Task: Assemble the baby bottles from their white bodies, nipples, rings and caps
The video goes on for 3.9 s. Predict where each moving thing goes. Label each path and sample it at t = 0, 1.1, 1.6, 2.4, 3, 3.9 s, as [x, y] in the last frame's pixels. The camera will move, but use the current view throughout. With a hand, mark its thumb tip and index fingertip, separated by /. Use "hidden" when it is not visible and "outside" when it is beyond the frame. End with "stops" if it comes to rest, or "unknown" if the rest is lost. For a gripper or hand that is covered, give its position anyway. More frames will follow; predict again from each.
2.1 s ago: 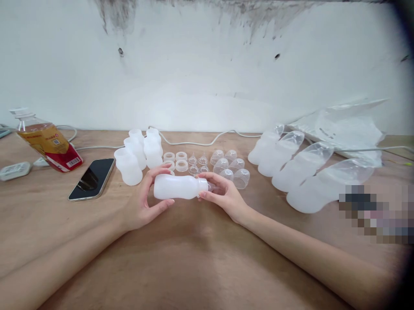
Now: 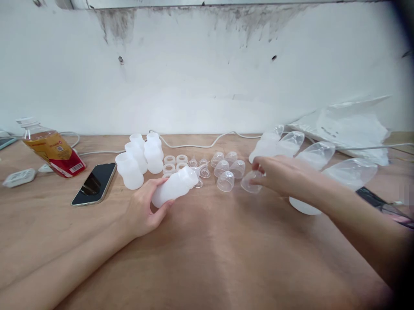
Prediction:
white baby bottle body: [171, 189] [173, 191] [174, 195] [175, 199] [175, 200] [271, 142]
screw ring with fitted nipple: [190, 177] [195, 178] [194, 183] [196, 191] [196, 191] [289, 120]
clear dome cap: hidden [209, 173] [207, 179] [206, 188] [207, 188] [297, 107]
left hand: [171, 199]/[170, 181] [171, 202]/[174, 180] [172, 205]/[176, 182] [174, 208]/[177, 186] [175, 209]/[177, 186] [179, 213]/[187, 190]

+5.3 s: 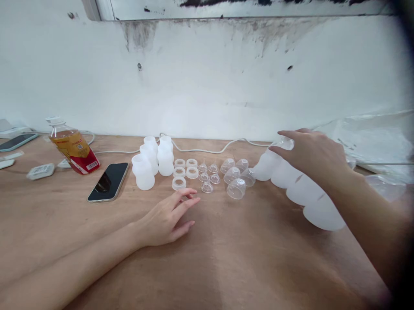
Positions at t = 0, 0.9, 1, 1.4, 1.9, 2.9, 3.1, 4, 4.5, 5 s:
translucent screw ring: [179, 183] [179, 183] [179, 183] [179, 183] [179, 183] [183, 196] [185, 196] [187, 197] [188, 201] [190, 202]
clear silicone nipple: [207, 186] [207, 186] [207, 186] [207, 186] [207, 186] [198, 201] [200, 200] [205, 195] [199, 195] [191, 201]

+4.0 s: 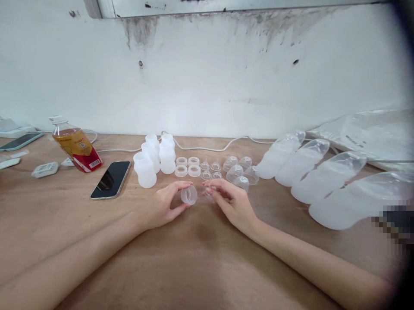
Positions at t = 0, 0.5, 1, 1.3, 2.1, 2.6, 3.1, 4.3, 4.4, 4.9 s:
translucent screw ring: [189, 195] [190, 198] [191, 200] [196, 207] [198, 202] [195, 197] [199, 198] [197, 201] [197, 201] [203, 210]
clear silicone nipple: [207, 193] [201, 193] [193, 199] [196, 205] [197, 195] [195, 191] [199, 194] [197, 197] [197, 197] [202, 204]
left hand: [188, 204]/[192, 186] [189, 208]/[192, 192] [189, 209]/[194, 192] [191, 214]/[200, 202] [192, 205]/[196, 198] [187, 200]/[192, 200] [197, 197]/[198, 194] [196, 204]/[193, 201] [195, 204]/[193, 202] [198, 198]/[195, 201]
right hand: [210, 190]/[205, 188] [206, 201]/[193, 195] [204, 209]/[194, 196] [201, 199]/[194, 194] [206, 205]/[200, 199] [203, 200]/[196, 198] [203, 193]/[199, 194] [202, 207]/[195, 200] [202, 207]/[195, 200] [210, 208]/[200, 201]

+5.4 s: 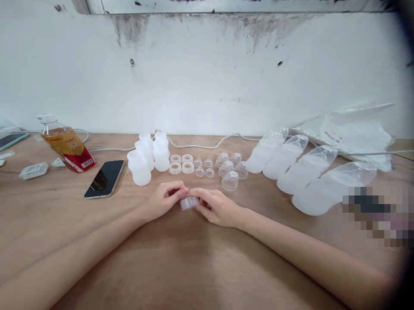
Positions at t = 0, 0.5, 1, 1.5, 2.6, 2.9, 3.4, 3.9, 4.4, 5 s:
translucent screw ring: [190, 203] [192, 205] [195, 195] [193, 195] [190, 199] [191, 200] [190, 196] [191, 200] [190, 193] [193, 193]
clear silicone nipple: [189, 199] [192, 201] [195, 189] [193, 192] [190, 191] [189, 191] [187, 188] [191, 195] [190, 188] [193, 189]
left hand: [190, 190]/[181, 202] [192, 190]/[187, 203] [192, 198]/[192, 184] [191, 196]/[190, 195] [184, 197]/[183, 201] [184, 197]/[182, 201] [187, 197]/[183, 200] [189, 194]/[185, 201] [185, 192]/[186, 195] [185, 195]/[188, 195]
right hand: [197, 204]/[187, 199] [195, 203]/[184, 198] [197, 195]/[194, 192] [196, 193]/[193, 192] [197, 200]/[193, 196] [199, 202]/[192, 197] [197, 198]/[192, 194] [194, 197]/[194, 197] [193, 195]/[192, 190] [195, 195]/[193, 189]

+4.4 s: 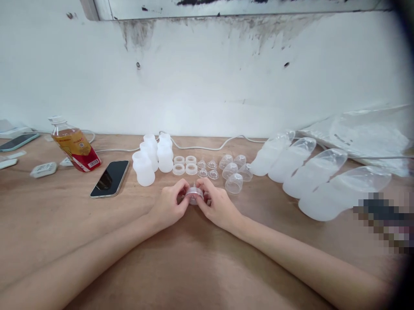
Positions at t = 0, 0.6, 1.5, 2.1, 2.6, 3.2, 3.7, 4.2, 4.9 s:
translucent screw ring: [194, 195] [197, 195] [195, 195] [207, 187] [207, 178] [210, 178] [208, 187] stops
clear silicone nipple: [194, 189] [197, 190] [197, 188] [213, 184] [211, 177] [218, 178] [216, 185] [217, 187] [219, 187]
white baby bottle body: [144, 169] [144, 169] [144, 169] [146, 169] [178, 176] [183, 185] [182, 192] [184, 187] [184, 186]
left hand: [189, 194]/[189, 196] [189, 197]/[191, 196] [190, 204]/[187, 187] [153, 179]/[142, 174] [180, 188]/[172, 179] [181, 193]/[181, 180] [184, 187]/[184, 193] [179, 192]/[180, 172] [180, 187]/[178, 170]
right hand: [197, 196]/[196, 191] [199, 197]/[197, 191] [196, 196]/[195, 184] [210, 188]/[209, 181] [213, 180]/[211, 177] [213, 185]/[215, 174] [209, 198]/[204, 178] [208, 196]/[207, 180] [209, 196]/[208, 178]

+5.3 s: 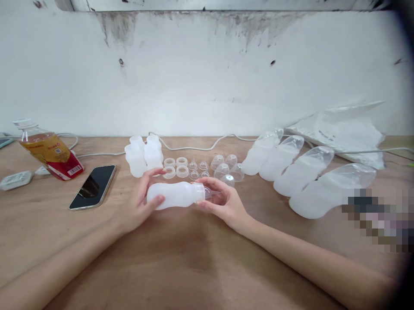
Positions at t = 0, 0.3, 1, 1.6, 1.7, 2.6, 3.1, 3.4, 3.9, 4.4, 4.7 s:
translucent screw ring: [199, 193] [200, 192] [201, 193] [199, 201] [195, 193] [183, 176] [186, 179] [193, 185] [196, 194] [200, 199] [201, 202]
clear silicone nipple: [208, 194] [209, 193] [210, 193] [209, 202] [205, 192] [194, 173] [196, 176] [203, 185] [206, 192] [210, 197] [211, 199]
white baby bottle body: [171, 195] [173, 193] [174, 193] [173, 199] [169, 194] [162, 184] [163, 186] [170, 189] [170, 202] [174, 207] [173, 209]
clear dome cap: [226, 183] [226, 183] [226, 183] [226, 183] [226, 183] [214, 178] [213, 178] [209, 185] [210, 191] [213, 196] [215, 199]
left hand: [167, 195]/[167, 175] [167, 203]/[173, 188] [167, 206]/[169, 180] [165, 204]/[172, 188] [162, 195]/[167, 184] [155, 180]/[161, 178] [157, 182]/[162, 179] [165, 188]/[167, 182] [171, 211]/[171, 194] [177, 217]/[176, 201] [177, 218]/[177, 203]
right hand: [199, 203]/[197, 183] [199, 204]/[198, 184] [199, 205]/[197, 184] [200, 214]/[197, 186] [208, 206]/[205, 175] [225, 176]/[217, 172] [223, 177]/[217, 171] [210, 192]/[210, 177] [210, 203]/[204, 184] [210, 207]/[204, 187] [212, 211]/[205, 188]

